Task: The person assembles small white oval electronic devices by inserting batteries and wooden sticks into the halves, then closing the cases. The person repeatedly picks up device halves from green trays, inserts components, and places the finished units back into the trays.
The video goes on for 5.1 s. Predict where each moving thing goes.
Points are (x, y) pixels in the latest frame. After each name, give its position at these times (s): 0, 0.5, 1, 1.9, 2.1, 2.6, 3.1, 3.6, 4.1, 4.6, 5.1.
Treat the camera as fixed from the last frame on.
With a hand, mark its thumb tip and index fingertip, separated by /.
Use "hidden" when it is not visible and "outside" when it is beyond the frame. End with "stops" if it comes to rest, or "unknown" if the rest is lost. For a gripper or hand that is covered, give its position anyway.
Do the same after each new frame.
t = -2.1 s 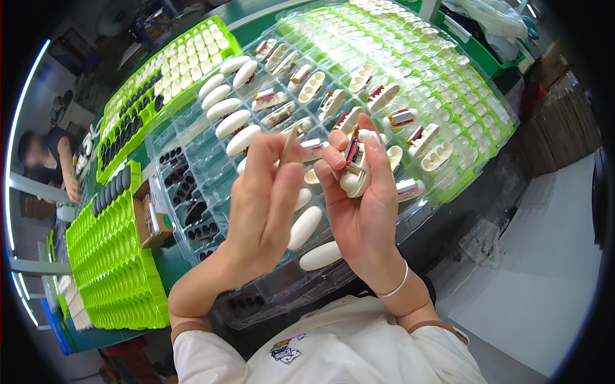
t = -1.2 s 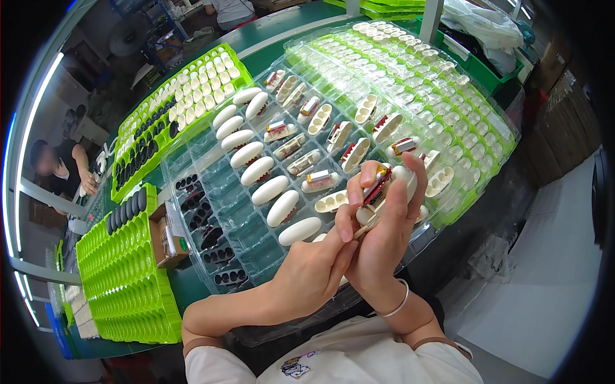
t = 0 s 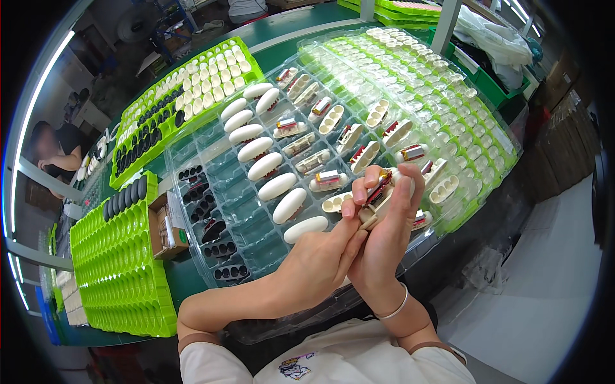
wooden stick: (363, 227) (365, 226) (367, 228) (361, 246) (366, 233) (370, 234) (355, 234) (329, 182) (341, 182) (337, 181) (279, 218)
white oval device with battery: (384, 196) (385, 200) (389, 202) (408, 223) (394, 203) (402, 209) (398, 198) (372, 179) (374, 183) (375, 180) (373, 185)
left hand: (360, 238)/(357, 229) (360, 238)/(358, 232) (366, 238)/(362, 236) (363, 250)/(368, 230) (361, 244)/(363, 222) (362, 246)/(366, 227) (369, 236)/(360, 219) (365, 204)/(351, 186) (363, 211)/(353, 182) (360, 206)/(352, 171) (350, 212)/(356, 177)
right hand: (409, 179)/(401, 166) (419, 186)/(404, 173) (437, 196)/(408, 172) (454, 240)/(433, 190) (447, 194)/(417, 156) (456, 211)/(430, 170) (443, 193)/(417, 163) (384, 196)/(383, 167) (385, 198)/(387, 173) (386, 195)/(387, 172) (376, 200)/(379, 175)

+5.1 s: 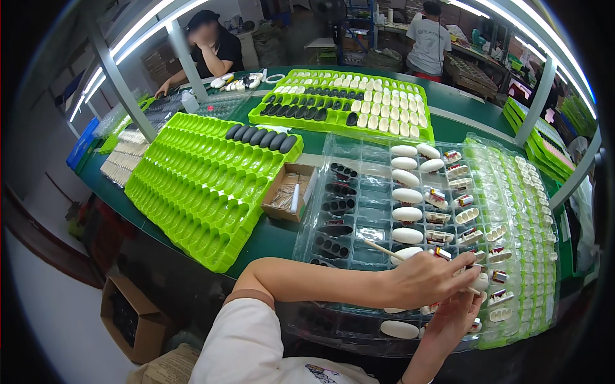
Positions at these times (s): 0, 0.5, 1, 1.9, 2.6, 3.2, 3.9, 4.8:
wooden stick: (404, 259) hidden hidden (412, 186) (431, 215) (415, 286) (428, 254) (430, 285)
white oval device with battery: (473, 280) (448, 186) (432, 171) (436, 181) stops
white battery and circuit module: (435, 199) (435, 199) (435, 199) (439, 206) (457, 232) (448, 314) (460, 272) (467, 288)
white oval shell half: hidden hidden hidden hidden (554, 252) (475, 282) (471, 292) (472, 298)
left hand: (450, 288)/(474, 268) (445, 202)/(447, 182) (431, 181)/(427, 165) (430, 213)/(429, 201) (450, 242)/(450, 227) (428, 306)/(447, 300) (450, 277)/(468, 252) (444, 306)/(474, 285)
right hand: (473, 291)/(478, 276) (459, 297)/(471, 291) (451, 304)/(462, 299) (556, 270)/(559, 261) (551, 258)/(552, 257) (485, 288)/(487, 267) (479, 298)/(487, 269) (467, 303)/(488, 274)

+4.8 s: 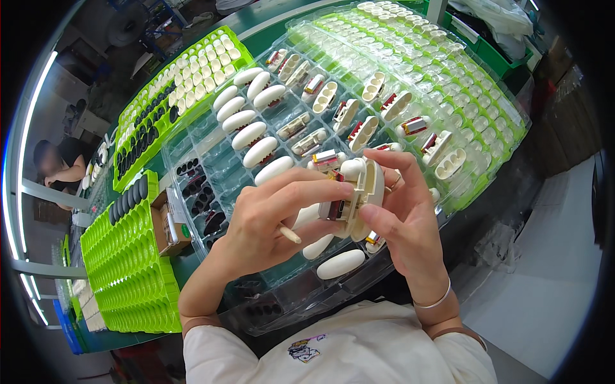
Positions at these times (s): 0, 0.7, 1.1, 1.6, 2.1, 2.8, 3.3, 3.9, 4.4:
wooden stick: (286, 232) (281, 233) (276, 219) (305, 217) (297, 211) (139, 247) (144, 243) (197, 229) (315, 199)
white battery and circuit module: (344, 197) (337, 197) (339, 202) (349, 203) (351, 205) (364, 183) (358, 180) (352, 178) (363, 180)
white oval shell half: (368, 199) (364, 197) (358, 202) (360, 200) (365, 208) (370, 189) (368, 188) (361, 186) (371, 190)
left hand: (340, 233)/(349, 188) (330, 227)/(335, 174) (335, 235)/(340, 173) (352, 234)/(349, 180) (347, 235)/(346, 176) (161, 216)/(157, 215) (161, 219)/(157, 221) (214, 186)/(210, 182) (338, 214)/(329, 216)
right hand: (362, 213)/(371, 151) (354, 217)/(360, 149) (354, 224)/(348, 155) (370, 174)/(341, 150) (390, 186)/(339, 150) (381, 161)/(352, 143) (378, 159)/(350, 144) (374, 160)/(356, 141) (380, 174)/(376, 142)

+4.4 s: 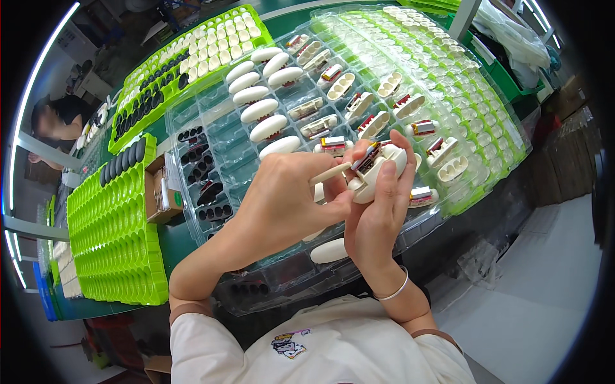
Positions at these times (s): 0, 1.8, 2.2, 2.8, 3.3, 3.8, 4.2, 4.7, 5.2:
wooden stick: (325, 177) (329, 180) (370, 214) (372, 216) (368, 213) (369, 204) (367, 204) (360, 239) (356, 246)
white battery and circuit module: (372, 167) (375, 163) (415, 170) (416, 174) (407, 180) (401, 171) (396, 169) (425, 211) (425, 221)
white oval shell half: (381, 177) (385, 170) (421, 181) (422, 184) (413, 191) (407, 183) (404, 184) (427, 233) (428, 244)
left hand: (346, 195)/(336, 196) (366, 200)/(348, 174) (362, 225)/(363, 210) (364, 225)/(366, 213) (359, 220)/(359, 214) (367, 216)/(358, 209) (366, 215)/(355, 209) (365, 240)/(359, 231) (360, 247)/(354, 238)
right hand: (392, 162)/(391, 133) (404, 154)/(384, 124) (456, 165)/(444, 122) (460, 176)/(456, 131) (433, 183)/(442, 147) (428, 172)/(429, 138) (444, 178)/(427, 139) (453, 274)/(462, 199) (443, 289)/(461, 218)

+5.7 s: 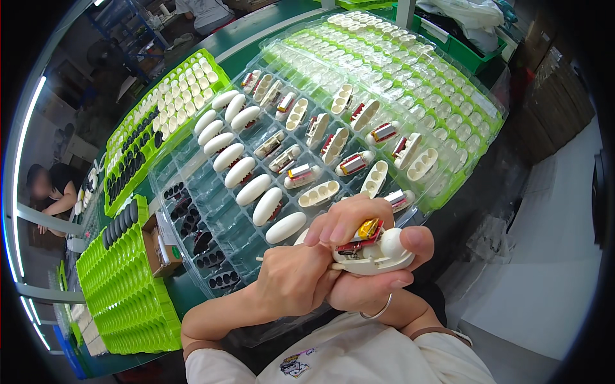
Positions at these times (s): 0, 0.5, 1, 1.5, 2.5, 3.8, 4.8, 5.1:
wooden stick: (334, 267) (340, 254) (341, 251) (343, 253) (299, 277) (283, 239) (270, 213) (276, 231)
white battery and circuit module: (370, 242) (380, 224) (377, 221) (377, 222) (352, 253) (330, 204) stops
white oval shell half: (376, 263) (388, 242) (385, 240) (384, 241) (376, 252) (350, 207) (350, 201) (354, 196)
left hand: (337, 265)/(329, 258) (337, 258)/(335, 248) (340, 257)/(335, 252) (333, 255)/(334, 253) (335, 271)/(311, 279) (333, 250)/(291, 220) (315, 222)/(311, 189) (315, 220)/(308, 188)
right hand: (409, 303)/(408, 228) (438, 249)/(418, 193) (436, 247)/(415, 195) (435, 246)/(414, 195) (332, 260)/(346, 231) (380, 181)/(337, 150) (333, 222)/(347, 157) (336, 220)/(353, 168)

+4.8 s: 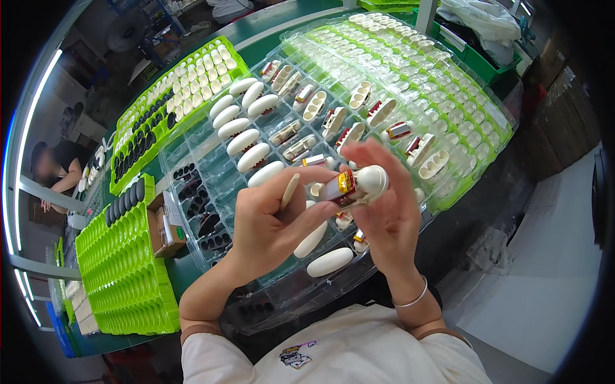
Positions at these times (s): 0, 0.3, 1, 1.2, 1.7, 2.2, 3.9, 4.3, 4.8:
wooden stick: (287, 195) (292, 213) (285, 205) (207, 181) (259, 110) (254, 154) (250, 180) (259, 186) (259, 211)
white battery and circuit module: (348, 187) (350, 191) (350, 161) (289, 126) (272, 124) stops
white oval shell half: (371, 186) (374, 183) (346, 176) (287, 121) (269, 117) stops
white battery and circuit module: (285, 132) (285, 132) (285, 132) (285, 132) (285, 132) (283, 124) (272, 155) (277, 156) (303, 201)
white oval shell half: hidden hidden hidden hidden hidden (394, 30) (320, 170) (325, 170) (338, 185)
left hand: (331, 208)/(330, 174) (331, 206)/(328, 172) (332, 202)/(332, 164) (289, 141)/(280, 123) (270, 121)/(267, 110) (292, 148)/(282, 136) (272, 147)/(285, 132) (290, 157)/(288, 135) (292, 206)/(313, 200)
right hand: (350, 207)/(370, 146) (352, 207)/(373, 158) (345, 189)/(360, 168) (349, 190)/(361, 156) (434, 107)/(433, 91) (393, 36)/(390, 31) (334, 172)/(323, 145) (336, 175)/(328, 147) (346, 186)/(329, 163)

